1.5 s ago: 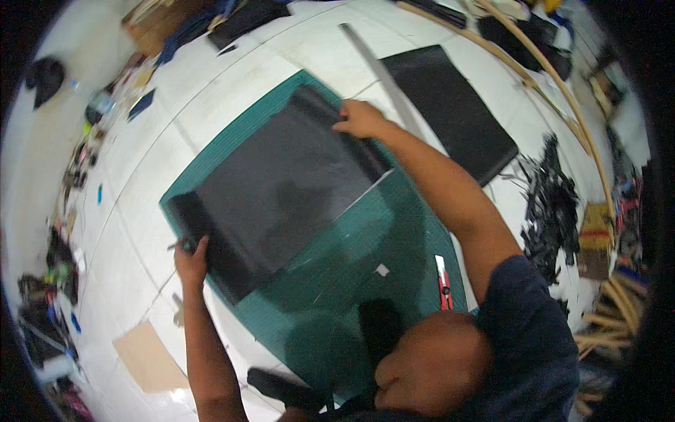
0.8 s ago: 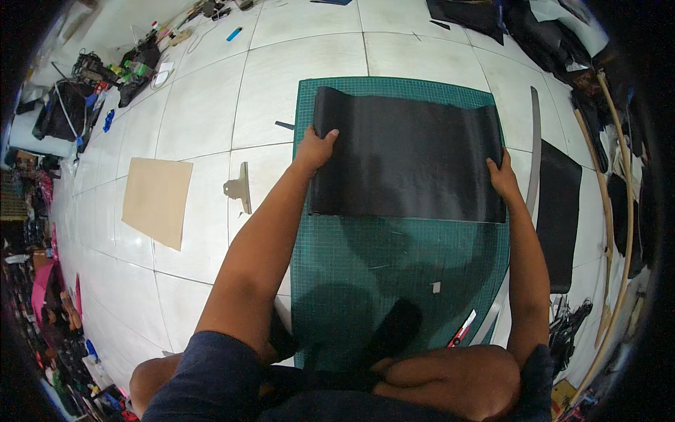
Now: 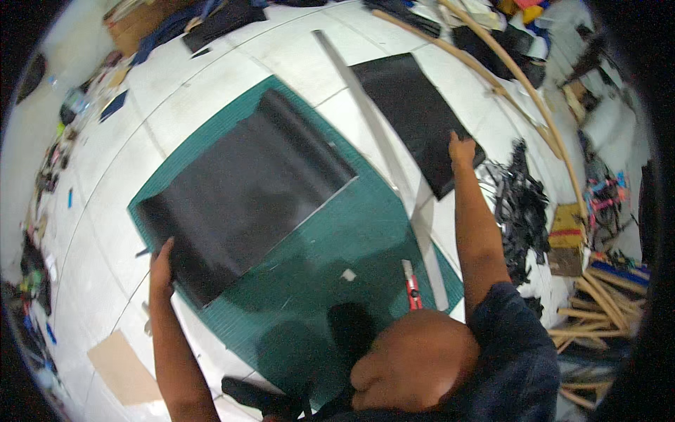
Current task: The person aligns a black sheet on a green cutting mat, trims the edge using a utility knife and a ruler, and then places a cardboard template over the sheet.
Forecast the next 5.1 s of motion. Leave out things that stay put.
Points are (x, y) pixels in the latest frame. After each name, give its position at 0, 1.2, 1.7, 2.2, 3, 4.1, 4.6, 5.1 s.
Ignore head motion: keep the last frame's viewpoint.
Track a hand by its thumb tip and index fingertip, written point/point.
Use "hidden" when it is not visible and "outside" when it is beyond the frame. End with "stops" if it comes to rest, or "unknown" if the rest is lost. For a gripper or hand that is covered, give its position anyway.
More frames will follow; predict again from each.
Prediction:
black sheet: (417, 116) (484, 50) (457, 25) (138, 267) (230, 202) (180, 240) (179, 240) (209, 214)
left hand: (169, 241)/(172, 242) (143, 238)/(130, 238) (221, 180)/(225, 170) (143, 236)/(148, 230) (164, 229)/(154, 238) (176, 222)/(178, 238) (175, 220)/(179, 237) (169, 228)/(174, 240)
right hand: (450, 130)/(463, 137) (517, 15)/(516, 20) unknown

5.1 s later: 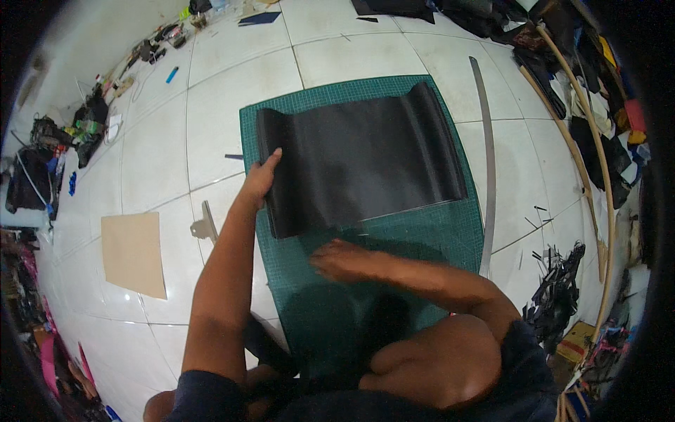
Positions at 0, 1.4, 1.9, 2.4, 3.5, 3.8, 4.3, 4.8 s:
black sheet: (356, 160) (370, 158) (401, 159) (407, 162) (358, 161) (358, 159) (341, 163) (358, 164)
left hand: (278, 152)/(267, 165) (320, 102)/(303, 103) (379, 96)/(366, 96) (381, 99)/(370, 98) (294, 160)/(278, 162) (292, 165)/(271, 164) (283, 159)/(262, 163) (207, 219)/(202, 221)
right hand: (321, 270)/(315, 262) (322, 272)/(325, 265) (400, 239)/(400, 225) (396, 235)/(398, 228) (448, 154)/(461, 139) (451, 153)/(461, 139) (439, 149)/(462, 138) (438, 204)/(458, 169)

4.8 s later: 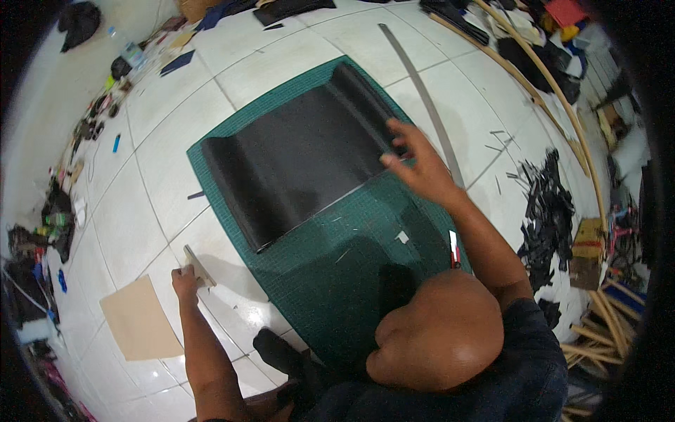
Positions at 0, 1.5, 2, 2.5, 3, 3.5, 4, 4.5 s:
large metal bulldog clip: (196, 269) (383, 238) (373, 226) (349, 239) (347, 241) (345, 242) (320, 234) (344, 192)
left hand: (188, 266)/(184, 270) (274, 222)/(276, 225) (271, 222)/(273, 225) (273, 223)/(267, 222) (265, 220)/(268, 222) (269, 223)/(271, 228) stops
right hand: (386, 162)/(392, 124) (391, 243)/(395, 233) (384, 239)/(386, 231) (357, 245)/(359, 237) (349, 249)/(356, 240) (346, 249)/(350, 250) (329, 235)/(329, 248) (349, 208)/(342, 213)

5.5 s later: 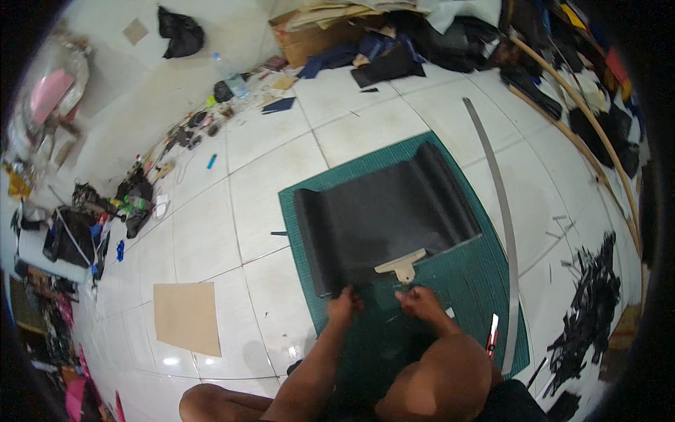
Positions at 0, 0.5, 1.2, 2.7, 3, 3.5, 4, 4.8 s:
left hand: (354, 288)/(356, 295) (239, 317)/(230, 309) (205, 330)/(195, 336) outside (102, 398)/(109, 402) (89, 358)/(95, 362) (80, 296)/(85, 300) (77, 277)/(81, 282)
right hand: (394, 297)/(403, 303) (381, 324)/(392, 312) (242, 242)/(250, 229) (129, 331)/(137, 328) (87, 303)/(98, 303) (95, 239)/(100, 236) (109, 178)/(114, 177) (122, 168)/(125, 167)

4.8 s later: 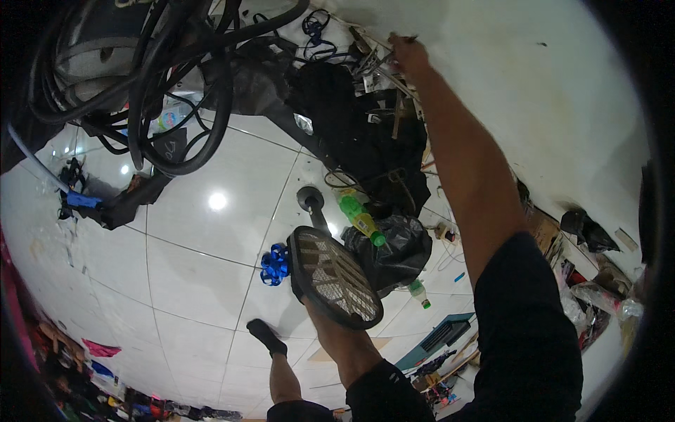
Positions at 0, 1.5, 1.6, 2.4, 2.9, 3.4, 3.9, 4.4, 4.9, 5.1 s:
black sheet: (445, 334) (445, 334) (445, 334) (445, 334) (445, 334) (445, 334) (442, 324) (439, 319) stops
metal clamp with long bar: (399, 44) outside outside outside (470, 402) (479, 360) (471, 327) (465, 314) (467, 323) (465, 328)
left hand: (287, 397)/(288, 391) (258, 410)/(250, 404) (282, 409)/(275, 403) (406, 398)/(402, 391) (445, 387)/(444, 382) (443, 361)/(443, 357) (448, 321)/(454, 313) (444, 318)/(448, 308) stops
right hand: (383, 41)/(385, 44) outside outside outside (458, 398)/(458, 398) (471, 355)/(472, 353) (474, 318)/(476, 314) (457, 309)/(465, 302) (461, 318)/(467, 311) (459, 323)/(464, 316)

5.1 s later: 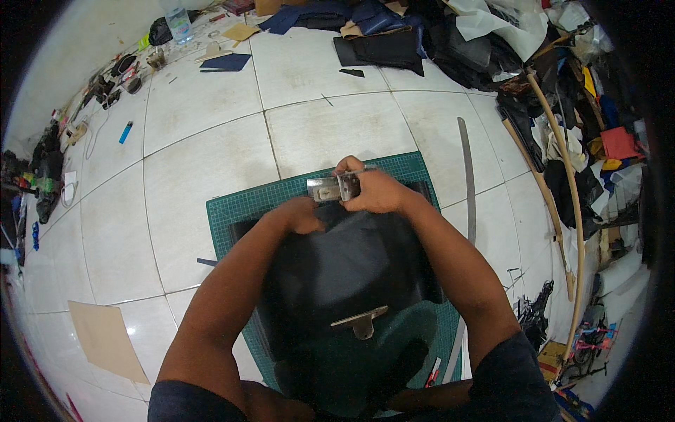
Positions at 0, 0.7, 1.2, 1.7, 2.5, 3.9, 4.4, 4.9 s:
black sheet: (337, 264) (337, 265) (333, 268) (338, 273) (329, 276) (370, 265) (354, 260) (349, 268)
metal clamp with long bar: (335, 187) (346, 206) (347, 207) (341, 209) (343, 211) (348, 212) stops
left hand: (323, 230)/(320, 212) (314, 229)/(317, 189) (327, 228)/(338, 197) (332, 234)/(341, 206) (326, 233)/(330, 216) (213, 312)/(196, 288) (206, 368)/(185, 350) (184, 332)/(168, 320)
right hand: (352, 207)/(345, 175) (348, 224)/(341, 190) (343, 204)/(338, 220) (340, 210)/(337, 226) (336, 216)/(333, 230) (439, 289)/(446, 266) (421, 269)/(426, 259) (463, 268)/(470, 251)

